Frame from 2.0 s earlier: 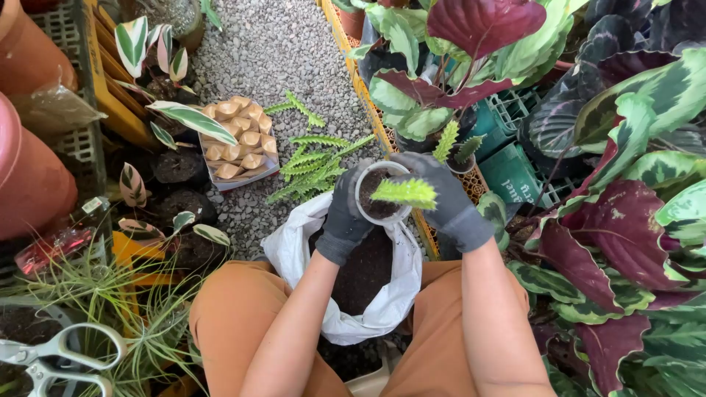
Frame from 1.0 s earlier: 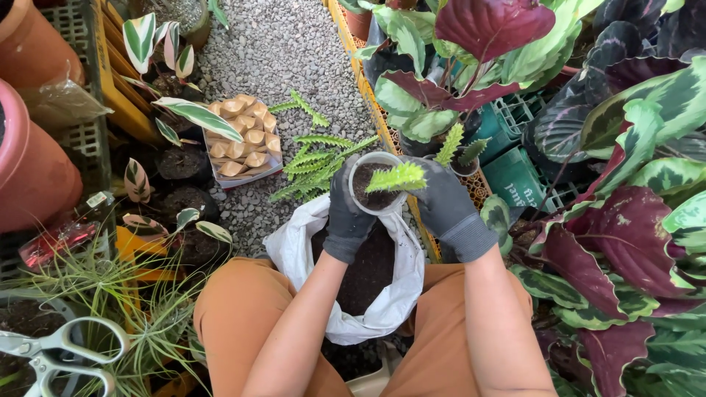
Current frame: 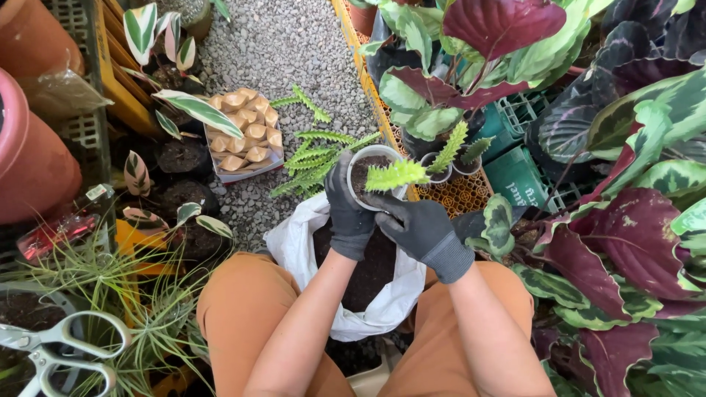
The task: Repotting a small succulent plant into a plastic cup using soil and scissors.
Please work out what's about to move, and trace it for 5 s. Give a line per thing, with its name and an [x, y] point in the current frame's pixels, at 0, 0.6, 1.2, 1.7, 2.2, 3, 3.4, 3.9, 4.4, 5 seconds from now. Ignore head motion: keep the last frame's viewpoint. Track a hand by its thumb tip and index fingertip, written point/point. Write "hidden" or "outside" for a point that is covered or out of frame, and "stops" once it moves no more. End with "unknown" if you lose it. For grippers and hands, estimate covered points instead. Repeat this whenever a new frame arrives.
clear plastic cup with soil and green succulent cutting: [376, 179] [377, 181] [395, 186] [398, 192] [400, 194] [379, 184] [366, 178] [379, 181] [379, 183] [382, 190]
left hand: [388, 199]/[347, 155] [397, 203]/[350, 157] [404, 225]/[375, 153] [402, 205]/[373, 166] [400, 228]/[392, 167] [388, 196]/[361, 173] [394, 184]/[350, 168] [392, 190]/[366, 172] [382, 192]/[360, 168] [395, 200]/[369, 173]
right hand: [381, 218]/[371, 198] [391, 212]/[381, 197] [415, 214]/[403, 204] [421, 242]/[418, 211] [421, 207]/[448, 220] [395, 219]/[383, 204] [392, 200]/[402, 165] [379, 193]/[400, 158] [382, 199]/[384, 150] [422, 196]/[399, 185]

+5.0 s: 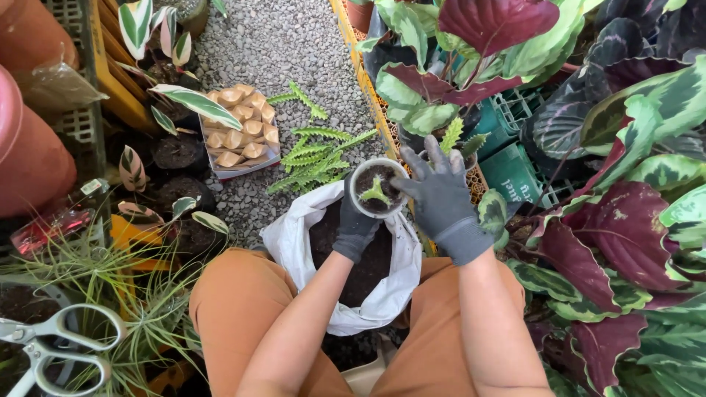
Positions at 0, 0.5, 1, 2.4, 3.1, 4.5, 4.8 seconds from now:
clear plastic cup with soil and green succulent cutting: [379, 189] [388, 194] [404, 215] [400, 199] [390, 180] [375, 184] [366, 180]
left hand: [393, 199]/[367, 172] [396, 189]/[379, 180] [395, 249]/[403, 196] [397, 217]/[380, 175] [403, 202]/[371, 163] [371, 181]/[357, 169] [374, 187]/[355, 171]
right hand: [419, 195]/[396, 184] [421, 191]/[394, 195] [420, 217]/[399, 170] [426, 212]/[436, 215] [397, 229]/[388, 200] [372, 235]/[359, 203] [376, 228]/[366, 199]

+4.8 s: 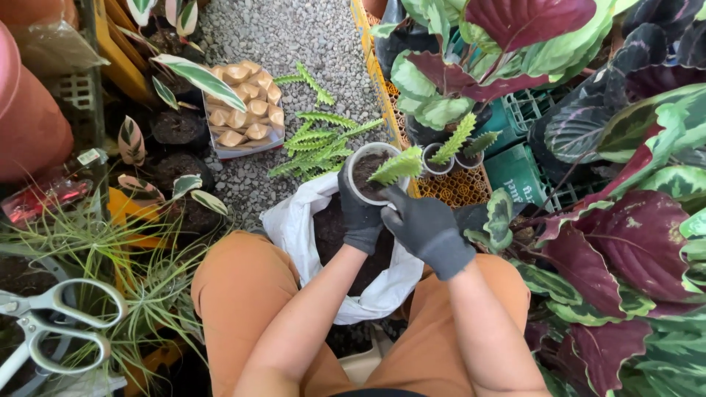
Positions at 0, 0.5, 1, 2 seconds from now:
clear plastic cup with soil and green succulent cutting: [377, 174] [383, 183] [397, 196] [403, 200]
left hand: [386, 181]/[367, 164] [413, 200]/[385, 175] [415, 218]/[383, 176] [425, 213]/[395, 170]
right hand: [387, 223]/[377, 193] [410, 223]/[402, 198] [445, 214]/[417, 185] [446, 218]/[429, 190]

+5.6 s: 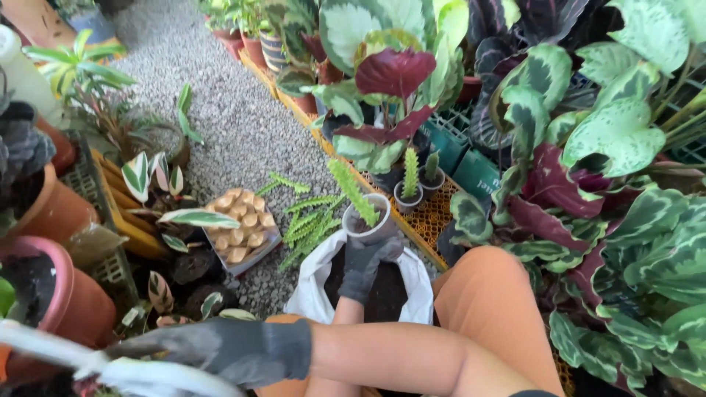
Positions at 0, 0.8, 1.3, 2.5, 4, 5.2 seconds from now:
clear plastic cup with soil and green succulent cutting: [368, 221] [370, 240] [362, 243] [357, 240] [347, 229] [351, 229]
scissors with pale gray handles: [110, 369] [405, 205] [399, 206] [396, 218] [388, 221] [388, 222]
left hand: [380, 263]/[367, 223] [380, 262]/[374, 224] [372, 263]/[361, 225] [382, 264]/[357, 230] [362, 238]/[326, 216] [370, 239]/[330, 218]
right hand: [132, 332]/[102, 387] [392, 217]/[392, 200] [378, 214]/[383, 193] [380, 220]/[382, 216] [371, 222]/[376, 222] [372, 222]/[375, 220]

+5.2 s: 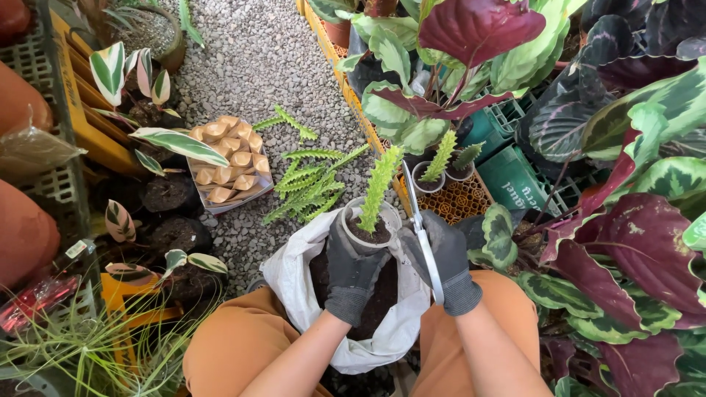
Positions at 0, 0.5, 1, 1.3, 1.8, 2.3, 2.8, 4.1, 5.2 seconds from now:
scissors with pale gray handles: [421, 232] [421, 232] [436, 233] [435, 233] [434, 234] [438, 231] [421, 236] [417, 233] [433, 231]
left hand: [392, 244]/[348, 205] [396, 244]/[349, 201] [396, 260]/[364, 208] [396, 264]/[368, 211] [394, 263]/[367, 210] [390, 243]/[352, 202] [387, 229]/[340, 197] stops
right hand: [402, 230]/[407, 227] [401, 229]/[411, 230] [412, 234]/[418, 232] [411, 234]/[417, 235] [410, 234]/[418, 235] [410, 233]/[416, 232] [404, 232]/[404, 236] [395, 235]/[394, 238] [407, 233]/[410, 234]

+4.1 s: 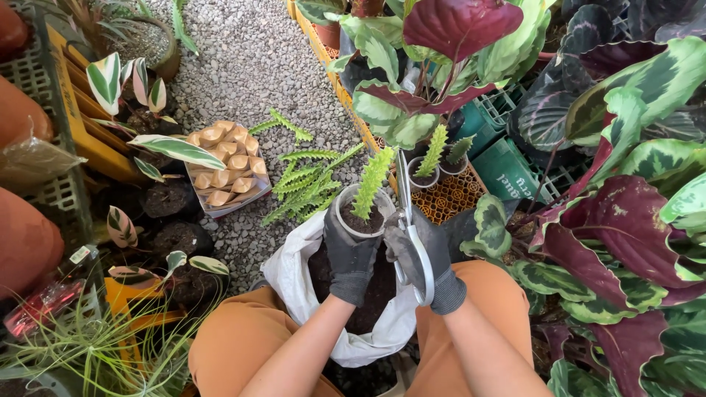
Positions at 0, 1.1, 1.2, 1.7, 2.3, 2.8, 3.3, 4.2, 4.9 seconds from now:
clear plastic cup with soil and green succulent cutting: [363, 213] [360, 215] [360, 215] [361, 219] [372, 227] [374, 229] [377, 228] [381, 218] [387, 218]
scissors with pale gray handles: [411, 227] [426, 225] [428, 225] [439, 230] [449, 231] [453, 232] [453, 233] [443, 227] [440, 226]
left hand: [386, 225]/[341, 196] [385, 226]/[338, 193] [385, 225]/[338, 192] [377, 229]/[342, 196] [388, 254]/[360, 208] [386, 244]/[360, 205] [391, 242]/[364, 206] [403, 228]/[364, 196] [406, 239]/[375, 200]
right hand: [389, 230]/[389, 233] [402, 228]/[404, 228] [401, 228]/[408, 223] [413, 233]/[423, 232] [431, 235]/[438, 231] [433, 235]/[443, 232] [434, 236]/[444, 234] [419, 224]/[426, 223] [416, 219]/[424, 222]

